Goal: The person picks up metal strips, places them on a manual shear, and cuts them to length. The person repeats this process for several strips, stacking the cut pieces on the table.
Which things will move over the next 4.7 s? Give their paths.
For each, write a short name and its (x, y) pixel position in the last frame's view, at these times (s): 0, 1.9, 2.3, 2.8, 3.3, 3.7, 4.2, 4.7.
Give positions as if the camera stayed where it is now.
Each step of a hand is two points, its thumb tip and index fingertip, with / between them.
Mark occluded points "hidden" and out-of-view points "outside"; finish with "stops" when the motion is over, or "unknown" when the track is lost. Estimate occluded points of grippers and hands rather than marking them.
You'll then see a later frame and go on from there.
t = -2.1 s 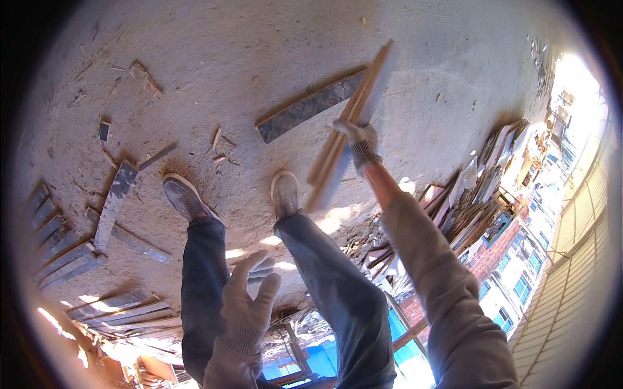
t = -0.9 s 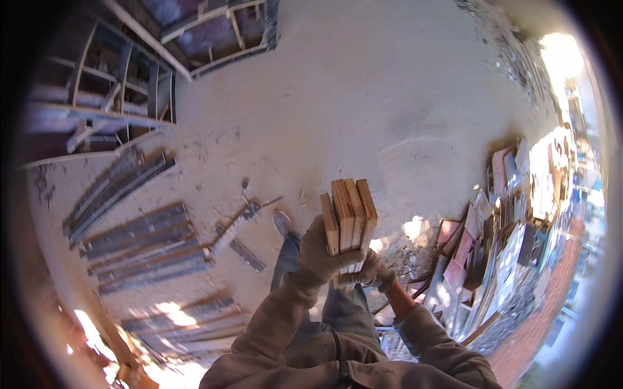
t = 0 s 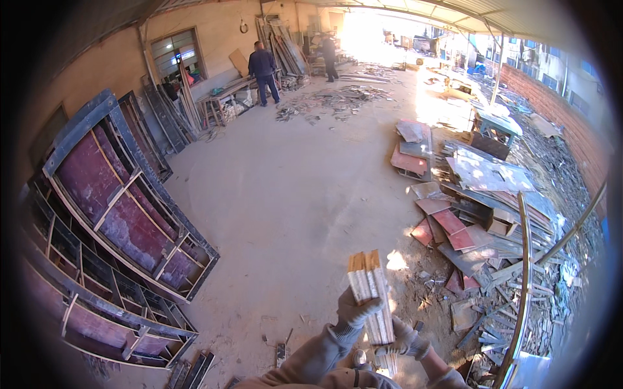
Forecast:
bundle of plywood strips: (373, 306) outside outside outside hidden hidden hidden hidden

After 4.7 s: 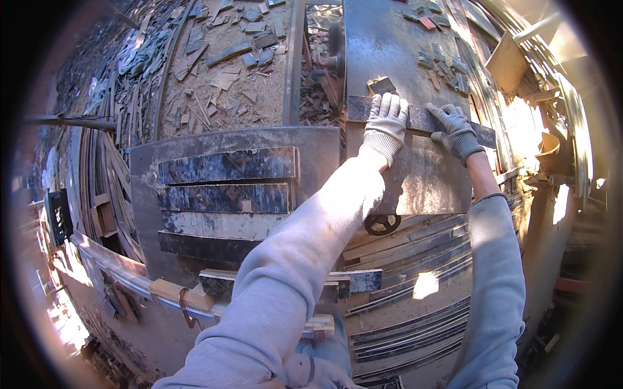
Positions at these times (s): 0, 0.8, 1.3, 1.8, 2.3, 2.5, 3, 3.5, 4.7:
bundle of plywood strips: (331, 285) (331, 285) (331, 285) (331, 285) (331, 285) (291, 281) (310, 295) (307, 300) (292, 307)
single dark plywood strip: (421, 119) (418, 106) (418, 101) (402, 198) (285, 286) (291, 278) (308, 298) (305, 304) (292, 310)
sliding saw table with ruler fence: (234, 222) (234, 222) (234, 222) (234, 222) (234, 222) (234, 222) (234, 222) (234, 222) (245, 238)
left hand: (399, 121)/(402, 98) (397, 108)/(399, 85) (396, 104)/(399, 82) (403, 204)/(406, 185) (263, 294)/(255, 268) (251, 277)/(258, 258) (296, 314)/(283, 284) (281, 309)/(274, 289) (276, 313)/(281, 290)
right hand: (434, 138)/(429, 104) (432, 124)/(427, 93) (434, 120)/(429, 91) (436, 221)/(441, 187) (314, 300)/(304, 268) (337, 284)/(326, 256) (356, 301)/(350, 282) (358, 303)/(349, 287) (326, 311)/(318, 290)

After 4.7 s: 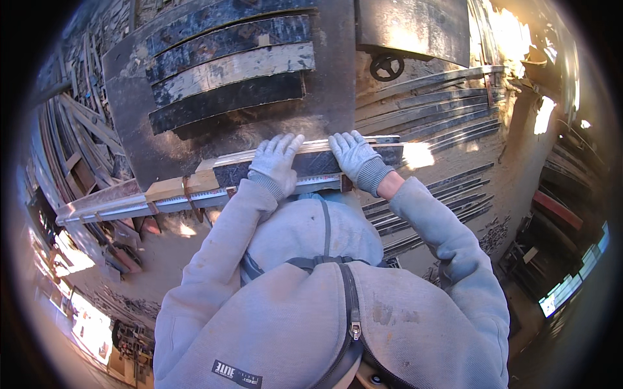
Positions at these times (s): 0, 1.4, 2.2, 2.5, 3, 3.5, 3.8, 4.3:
bundle of plywood strips: (310, 159) (332, 156) (338, 141) (339, 140) (336, 137) (326, 136) (321, 138) (319, 143)
single dark plywood strip: (310, 163) (327, 150) (331, 130) (331, 128) (329, 125) (319, 125) (313, 125) (311, 131)
sliding saw table with ruler fence: (243, 102) (252, 84) (250, 62) (251, 61) stops
short plywood offcut block: hidden hidden hidden hidden hidden (412, 138) (412, 138) (418, 98)
left hand: (293, 169)/(296, 141) (311, 145)/(305, 132) (313, 128)/(304, 123) (310, 126)/(302, 120) (311, 121)/(300, 117) (308, 116)/(297, 114) (309, 114)/(297, 114) (311, 120)/(299, 119)
right hand: (344, 160)/(333, 137) (336, 177)/(332, 156) (332, 150)/(327, 128) (333, 149)/(328, 128) (331, 145)/(327, 123) (331, 143)/(327, 121) (332, 143)/(328, 120) (415, 108)/(424, 77)

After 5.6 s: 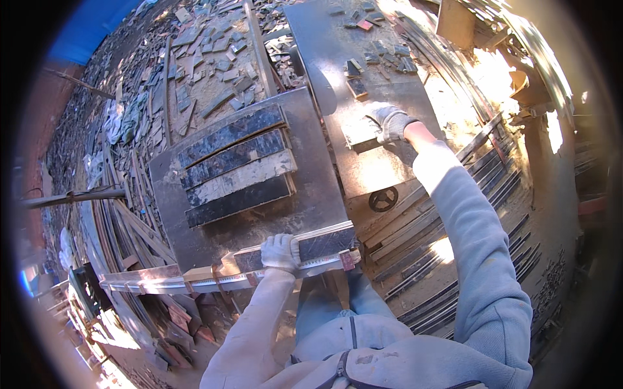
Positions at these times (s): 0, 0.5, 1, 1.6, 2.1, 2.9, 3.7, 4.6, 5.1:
bundle of plywood strips: (297, 249) (297, 244) (290, 260) (280, 256) (259, 237) (259, 231) (215, 212) (209, 210) (211, 209)
single dark plywood strip: (297, 251) (297, 244) (290, 260) (280, 257) (260, 238) (259, 231) (215, 212) (209, 210) (211, 209)
sliding saw table with ruler fence: (251, 192) (241, 204) stops
stack of cut plywood strips: (237, 165) (237, 165) (237, 165) (237, 165) (237, 165) (225, 181) (205, 167) (212, 166) (214, 164)
short plywood offcut block: (362, 134) (374, 222) hidden hidden hidden hidden hidden hidden hidden
left hand: (296, 241)/(291, 237) (280, 237)/(277, 233) (278, 252)/(276, 247) (284, 265)/(284, 230) (262, 241)/(265, 211) (257, 229)/(265, 233) (219, 213)/(229, 223) (181, 202)/(179, 195) (182, 196)/(178, 192)
right hand: (378, 137)/(368, 117) (376, 235)/(375, 235) (500, 301)/(492, 301) (331, 246)/(341, 231) (315, 227)/(323, 220) (237, 134)/(249, 129) (209, 137)/(218, 125) (257, 167)/(266, 161) (255, 166)/(267, 160)

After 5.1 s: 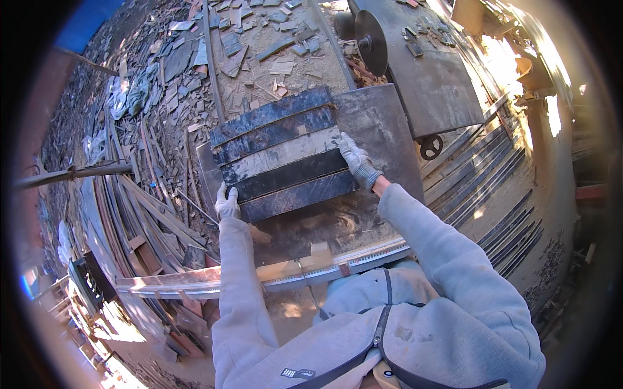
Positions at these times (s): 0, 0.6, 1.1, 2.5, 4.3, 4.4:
left hand: (233, 187)/(223, 182) (209, 136)/(213, 133) (221, 143)/(216, 136) (270, 122)/(259, 117) (403, 285)/(403, 287) (403, 288)/(404, 290)
right hand: (341, 143)/(344, 135) (337, 95)/(341, 95) (324, 107)/(336, 97) (299, 200)/(295, 215) (372, 332)/(376, 335) (374, 328)/(379, 332)

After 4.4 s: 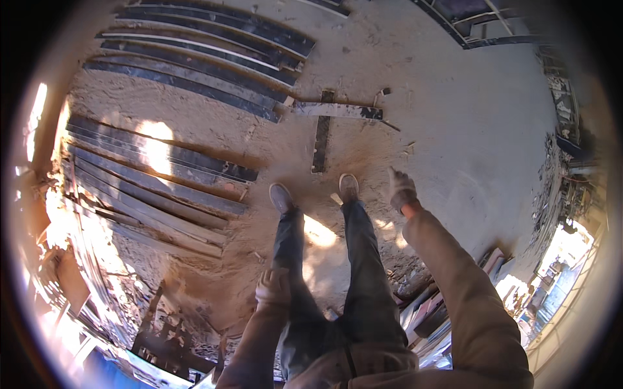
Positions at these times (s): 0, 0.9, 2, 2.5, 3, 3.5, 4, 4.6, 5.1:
sliding saw table with ruler fence: outside outside outside outside outside outside outside (241, 385) (240, 388)
plywood strips with yellow lettering: (339, 111) (315, 142) outside outside outside outside (242, 382) outside outside
left hand: (281, 276)/(283, 272) (297, 272)/(287, 258) outside outside outside (259, 378)/(248, 381) (259, 361)/(249, 373) (264, 365)/(251, 376) (259, 365)/(248, 379)
right hand: (384, 193)/(391, 170) (311, 149)/(322, 153) outside outside outside (229, 377)/(227, 378) (233, 360)/(230, 371) (240, 365)/(232, 370) (238, 371)/(228, 375)

